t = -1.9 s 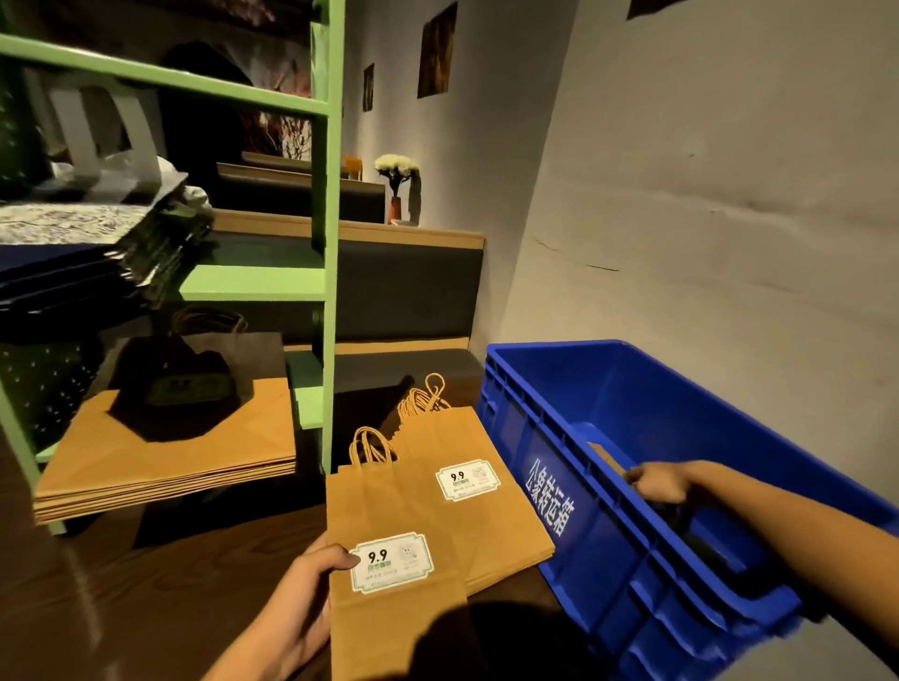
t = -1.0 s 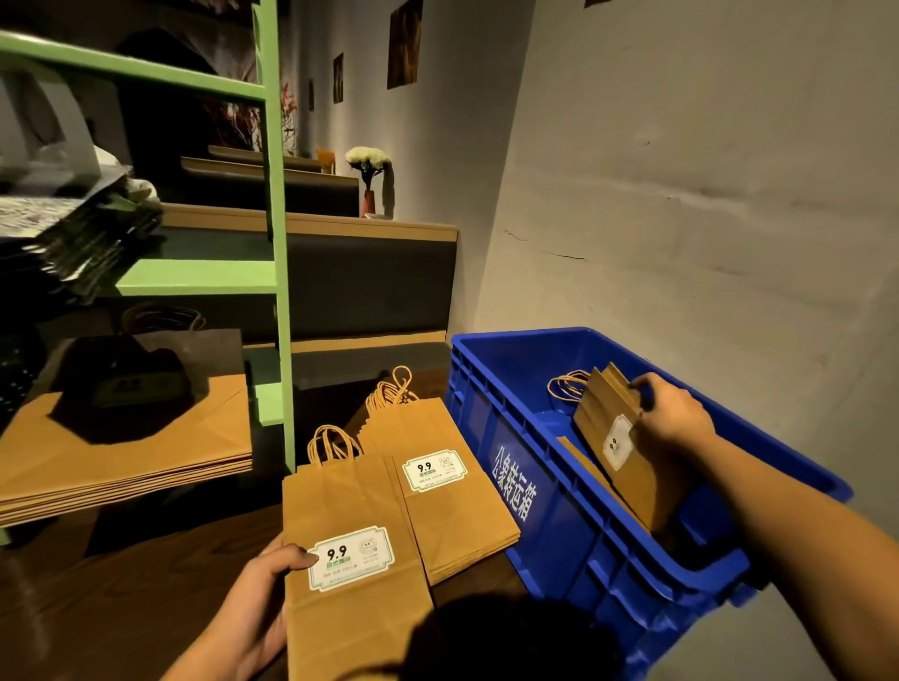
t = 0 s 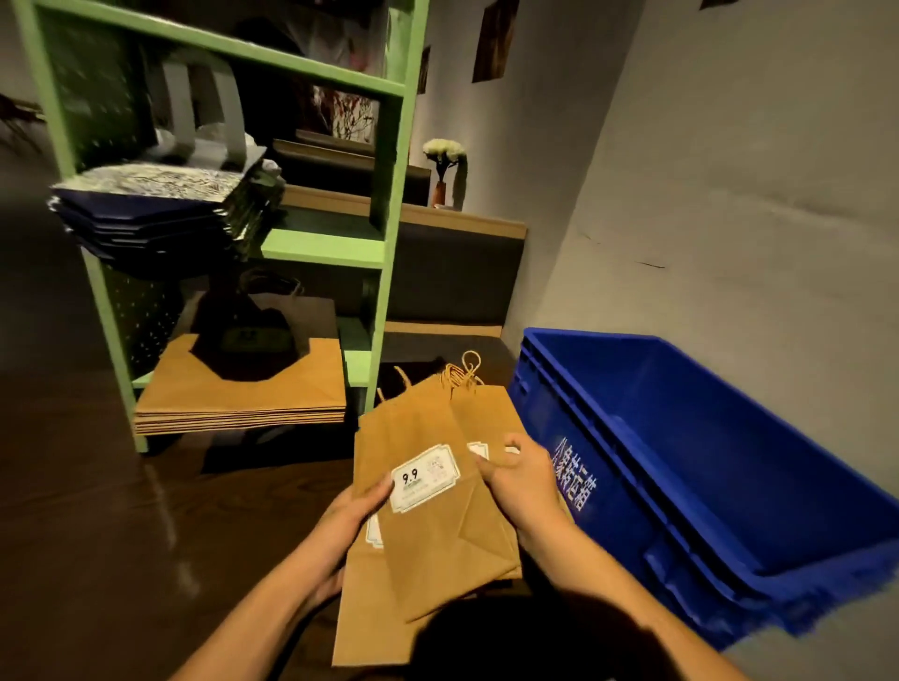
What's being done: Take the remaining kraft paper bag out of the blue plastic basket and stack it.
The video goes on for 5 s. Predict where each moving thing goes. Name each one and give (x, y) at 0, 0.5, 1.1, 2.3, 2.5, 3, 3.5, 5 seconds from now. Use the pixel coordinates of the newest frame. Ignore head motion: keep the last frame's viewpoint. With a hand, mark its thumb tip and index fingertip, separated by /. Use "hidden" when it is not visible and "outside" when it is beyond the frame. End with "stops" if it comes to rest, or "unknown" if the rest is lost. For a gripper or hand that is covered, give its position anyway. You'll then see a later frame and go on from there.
stack of small kraft paper bags: (386, 562) (378, 552) (406, 534) (412, 525) (411, 523) (410, 517) (410, 513) (416, 510)
small bunch of kraft paper bags: (438, 494) (466, 471) (410, 519) hidden hidden hidden hidden hidden
small bunch of kraft paper bags: hidden hidden hidden (637, 454) (674, 495) (682, 460) (694, 442) (430, 495)
left hand: (395, 484)/(409, 481) (401, 488)/(409, 475) (408, 516)/(410, 484) (388, 512)/(401, 487) (389, 510)/(400, 484) (388, 508)/(400, 482) (386, 507)/(396, 480) (370, 469)/(396, 459)
right hand: (464, 452)/(481, 451) (500, 427)/(510, 425) (434, 477)/(467, 417) (643, 484)/(649, 479) (656, 511)/(658, 496) (678, 461)/(693, 460) (696, 414)/(721, 416) (448, 451)/(461, 429)

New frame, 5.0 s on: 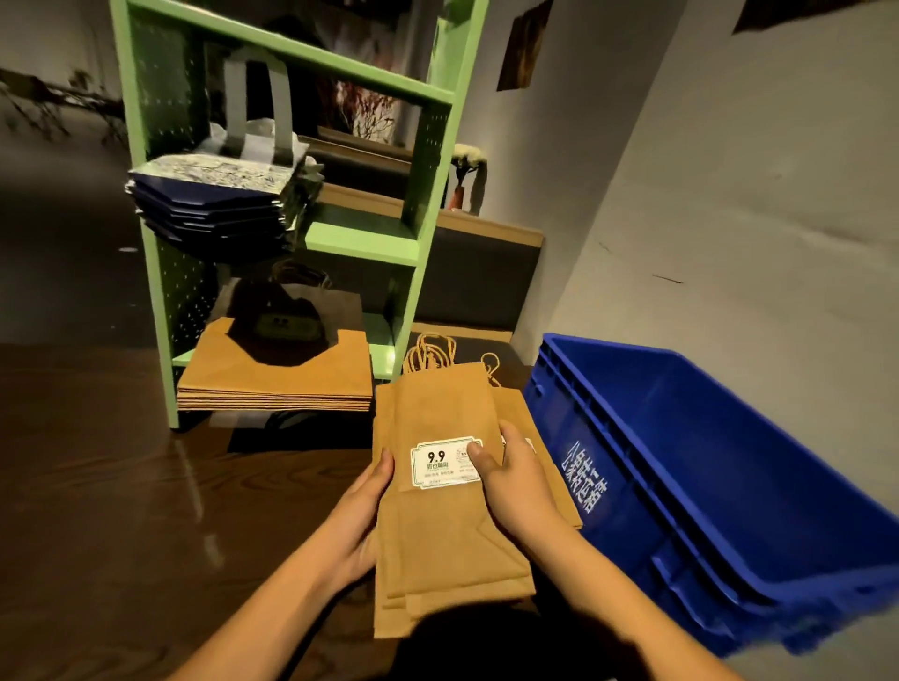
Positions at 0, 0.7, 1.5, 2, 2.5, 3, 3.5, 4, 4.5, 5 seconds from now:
stack of small kraft paper bags: (438, 498) (451, 484) (428, 496) stops
small bunch of kraft paper bags: hidden hidden hidden (681, 470) (694, 465) (668, 473) (674, 476) (685, 471) (692, 455) (662, 306)
left hand: (397, 455)/(420, 448) (456, 513)/(438, 467) (432, 507)/(434, 474) (435, 502)/(432, 471) (434, 505)/(431, 475) (433, 507)/(433, 476) (433, 504)/(435, 474) (431, 509)/(434, 478) (429, 510)/(433, 475) (417, 469)/(427, 463)
right hand: (472, 444)/(484, 425) (470, 473)/(513, 416) (672, 523)/(665, 514) (689, 469)/(695, 464) (698, 457)/(703, 457) (660, 501)/(675, 502) (681, 480)/(682, 482) (683, 463)/(694, 466) (708, 425)/(717, 432) (709, 314)/(688, 309)

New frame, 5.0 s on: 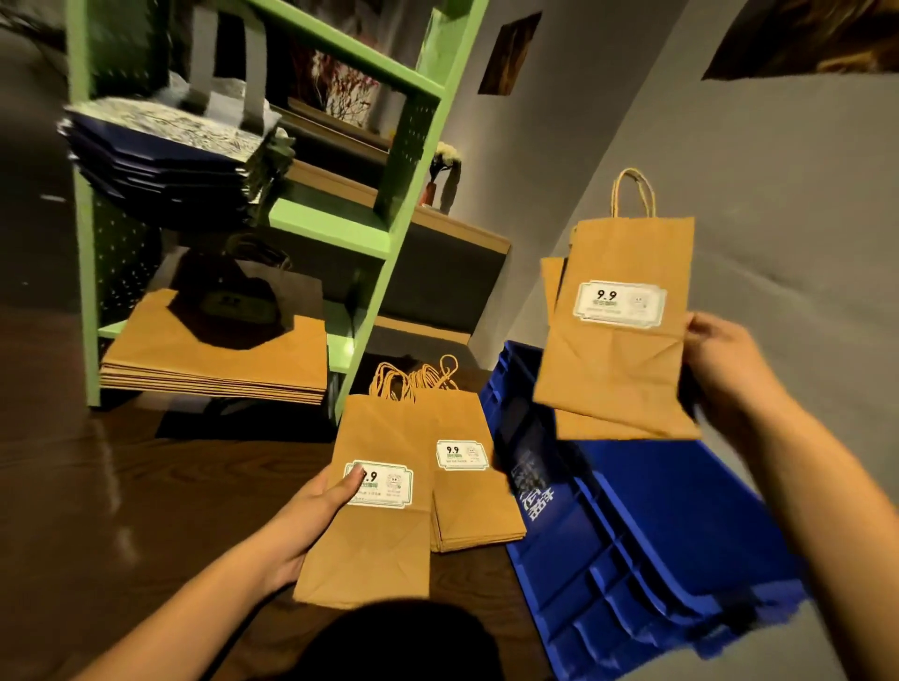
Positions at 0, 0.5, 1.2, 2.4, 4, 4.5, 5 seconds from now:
stack of small kraft paper bags: (375, 498) (348, 502) (386, 490) (384, 473) (398, 491) stops
small bunch of kraft paper bags: (618, 326) (421, 467) (400, 473) hidden hidden hidden hidden
left hand: (364, 468)/(375, 462) (357, 469)/(368, 459) (359, 469)/(372, 454) (389, 523)/(372, 447) (398, 535)/(388, 488) unknown
right hand: (659, 338)/(641, 331) (473, 455)/(455, 451) (459, 462)/(443, 451) (406, 487)/(444, 415) (581, 507)/(597, 504) unknown

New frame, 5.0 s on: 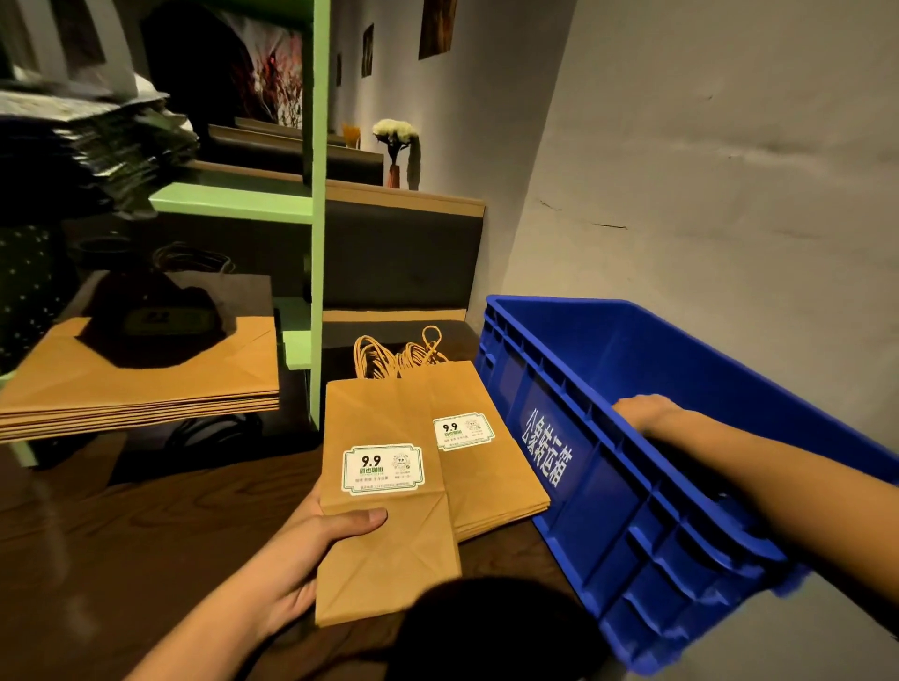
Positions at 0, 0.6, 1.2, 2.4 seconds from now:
small bunch of kraft paper bags: hidden (656, 412) (687, 196) (383, 503)
left hand: (395, 533)/(389, 469) (389, 534)/(391, 471) (391, 532)/(388, 470) (375, 510)/(367, 454)
right hand: (609, 439)/(616, 436) (633, 391)/(649, 383) (754, 177)/(772, 153) (387, 445)/(419, 398)

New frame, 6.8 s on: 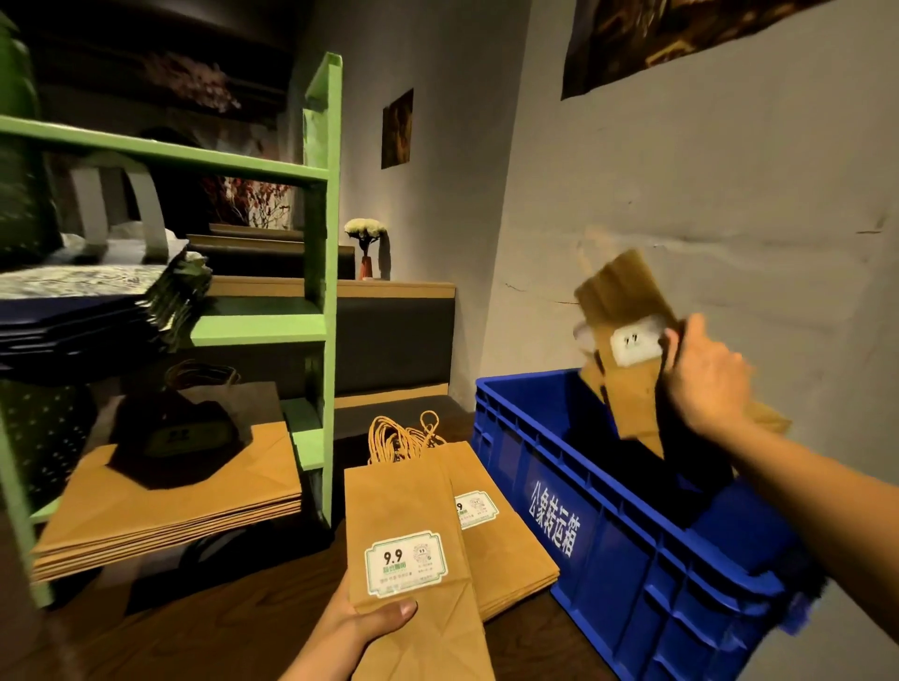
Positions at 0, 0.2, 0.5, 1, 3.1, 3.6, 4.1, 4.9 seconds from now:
stack of small kraft paper bags: hidden (411, 581) (403, 598) (413, 598) hidden hidden (417, 591) (420, 586)
small bunch of kraft paper bags: (635, 351) (610, 317) (469, 485) (483, 445) hidden hidden hidden hidden
small bunch of kraft paper bags: hidden hidden hidden hidden hidden hidden (578, 448) (629, 330)
right hand: (673, 332)/(689, 345) (655, 289)/(657, 298) (513, 447)/(512, 454) (532, 411)/(529, 410) unknown

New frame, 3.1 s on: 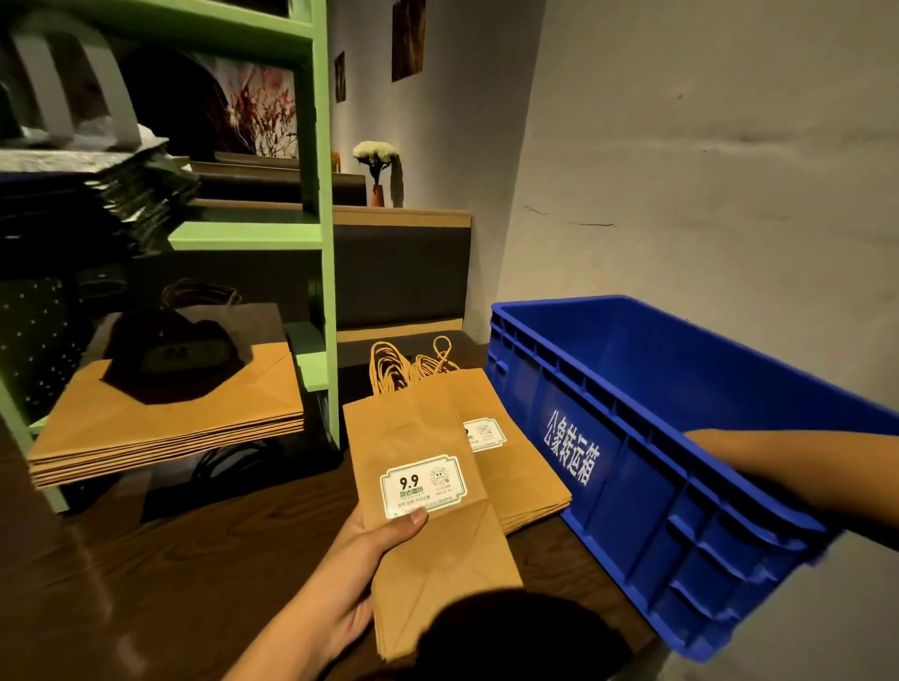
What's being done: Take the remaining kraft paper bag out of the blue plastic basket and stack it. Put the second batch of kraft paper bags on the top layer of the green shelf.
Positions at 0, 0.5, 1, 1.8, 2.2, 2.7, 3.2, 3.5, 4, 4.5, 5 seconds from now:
stack of small kraft paper bags: hidden hidden (427, 510) (430, 505) (413, 517) (423, 502) (402, 496) (406, 501) (377, 509) (380, 506) (316, 295)
small bunch of kraft paper bags: hidden hidden (601, 376) (677, 235) (457, 530) (447, 480) hidden hidden hidden hidden hidden

